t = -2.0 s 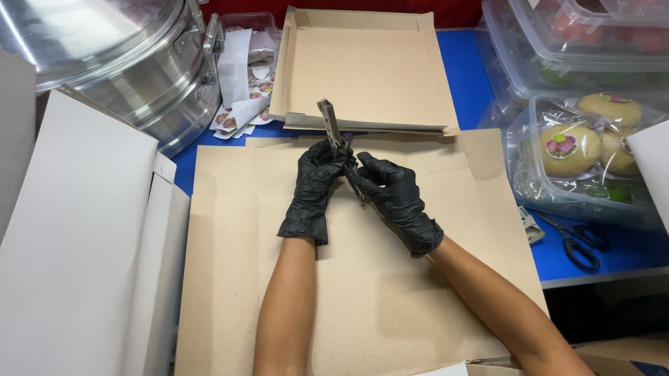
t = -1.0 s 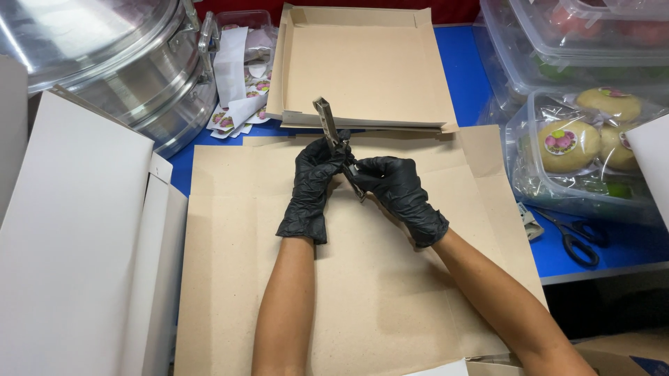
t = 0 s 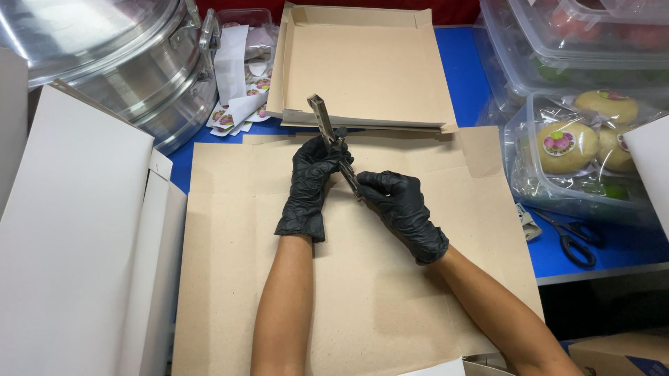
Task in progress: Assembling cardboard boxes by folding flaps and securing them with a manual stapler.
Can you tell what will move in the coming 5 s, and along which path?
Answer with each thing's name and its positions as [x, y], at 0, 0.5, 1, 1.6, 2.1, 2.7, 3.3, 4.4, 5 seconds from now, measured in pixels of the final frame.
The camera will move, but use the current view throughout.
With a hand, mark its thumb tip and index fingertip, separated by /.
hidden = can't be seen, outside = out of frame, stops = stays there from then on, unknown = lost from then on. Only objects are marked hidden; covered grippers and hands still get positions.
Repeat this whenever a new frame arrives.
right hand: [360, 189]/[358, 177] [358, 189]/[357, 174] [361, 187]/[362, 174] [358, 187]/[360, 176] [355, 189]/[358, 179] [356, 188]/[359, 176] [357, 184]/[361, 172] [373, 176]/[370, 166] [384, 180]/[370, 173]

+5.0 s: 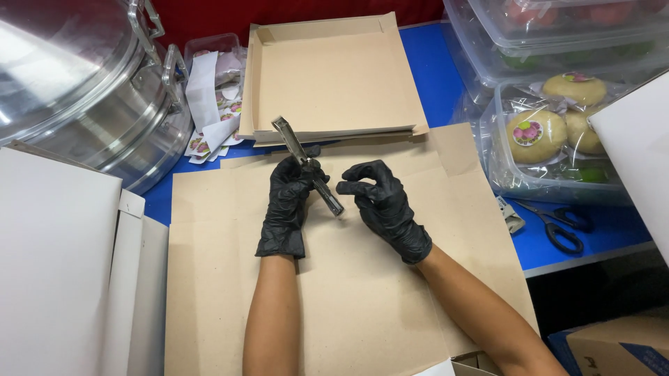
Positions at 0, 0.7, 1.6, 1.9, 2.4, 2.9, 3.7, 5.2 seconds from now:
metal stapler: [308, 165] [309, 168] [321, 174] stops
small blue and white staple box: [510, 216] [510, 216] [510, 216] [529, 219] [373, 205] [372, 202] [378, 200] [379, 203]
left hand: [317, 175]/[306, 155] [318, 176]/[305, 155] [328, 187]/[321, 163] [327, 183]/[320, 163] [328, 179]/[321, 162] [331, 179]/[324, 162] [325, 182]/[318, 163] [325, 177]/[320, 162]
right hand: [357, 190]/[341, 186] [363, 179]/[354, 165] [501, 201]/[506, 207] [529, 238]/[528, 229] [384, 203]/[379, 199] [382, 211]/[379, 207] [373, 205]/[379, 200] [394, 184]/[395, 177]

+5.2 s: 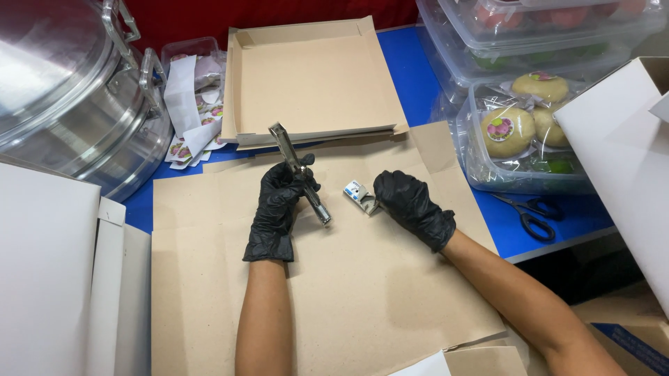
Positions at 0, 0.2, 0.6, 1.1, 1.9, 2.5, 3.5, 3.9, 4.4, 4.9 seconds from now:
short strip of staples: hidden hidden [384, 184] [360, 184] [315, 185] [310, 183] hidden hidden hidden hidden
left hand: [309, 178]/[303, 163] [308, 177]/[302, 162] [306, 178]/[300, 162] [305, 177]/[297, 160] [303, 173]/[287, 152] [309, 174]/[298, 153] stops
right hand: [377, 182]/[377, 176] [376, 187]/[376, 179] [397, 169]/[397, 154] [382, 189]/[386, 179] [312, 190]/[317, 179] [312, 188]/[316, 183] [327, 198]/[318, 189] [333, 177]/[326, 170] [316, 175]/[312, 167] [320, 188]/[315, 180]

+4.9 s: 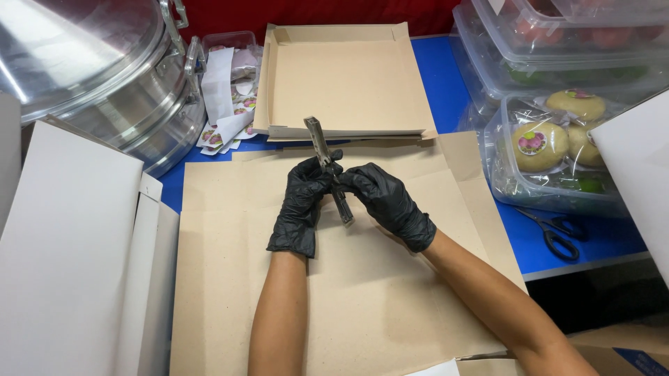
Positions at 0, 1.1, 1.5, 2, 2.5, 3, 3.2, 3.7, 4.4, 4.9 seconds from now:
metal stapler: [329, 169] [324, 162] [320, 163] [319, 162] [321, 152] [322, 152] [323, 152] [318, 152] [333, 159] [335, 156]
left hand: [340, 172]/[331, 154] [332, 166]/[325, 147] [325, 162]/[320, 147] [325, 164]/[320, 148] [332, 170]/[331, 152] [335, 169]/[336, 155] [335, 169]/[338, 155] [332, 169]/[330, 154] [347, 177]/[345, 165] [348, 170]/[345, 156]
right hand: [348, 186]/[344, 178] [342, 186]/[343, 179] [340, 191]/[338, 184] [341, 190]/[338, 187] [345, 181]/[338, 176] [345, 181]/[341, 176] [341, 177]/[340, 173] [341, 178]/[336, 176] [349, 171]/[353, 170] [347, 173]/[344, 166]

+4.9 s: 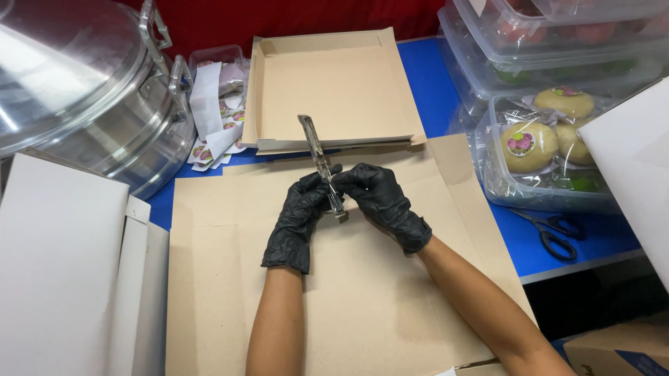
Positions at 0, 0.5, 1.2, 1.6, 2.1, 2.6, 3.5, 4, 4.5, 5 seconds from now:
left hand: [337, 180]/[334, 166] [336, 181]/[335, 168] [332, 181]/[331, 169] [343, 193]/[337, 170] [348, 202]/[342, 173] [344, 196]/[340, 170] [347, 196]/[343, 168] [354, 211]/[347, 171] stops
right hand: [336, 184]/[332, 177] [337, 192]/[334, 184] [339, 193]/[335, 184] [339, 200]/[339, 188] [344, 206]/[341, 191] [343, 189]/[342, 179] [343, 198]/[343, 187] [345, 204]/[351, 195] [353, 204]/[348, 194] [345, 207]/[342, 194]

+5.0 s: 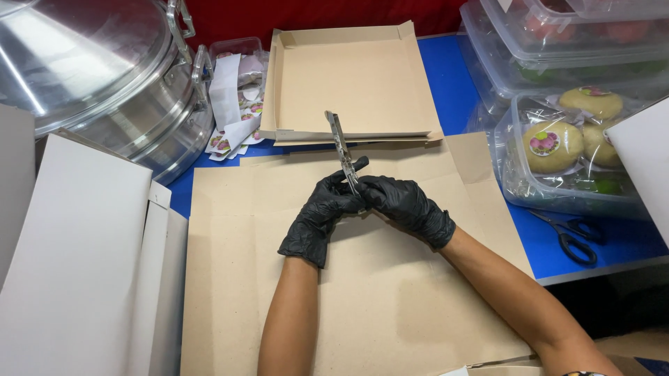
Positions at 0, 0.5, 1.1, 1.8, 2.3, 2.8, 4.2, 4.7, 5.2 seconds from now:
metal stapler: [346, 163] [350, 163] [327, 153] [338, 154] [343, 159] [342, 155] [346, 162] [348, 159] [352, 160]
left hand: [368, 205]/[364, 168] [372, 210]/[369, 167] [357, 196]/[350, 160] [369, 195]/[364, 168] [365, 191]/[364, 170] [370, 191]/[367, 169] [366, 188]/[364, 172] [366, 191]/[365, 171] [373, 192]/[372, 170]
right hand: [361, 201]/[359, 187] [366, 192]/[370, 183] [378, 185]/[392, 113] [365, 192]/[361, 184] [369, 190]/[362, 181] [369, 185]/[366, 178] [370, 186]/[360, 183] [368, 193]/[361, 190] [361, 199]/[356, 187]

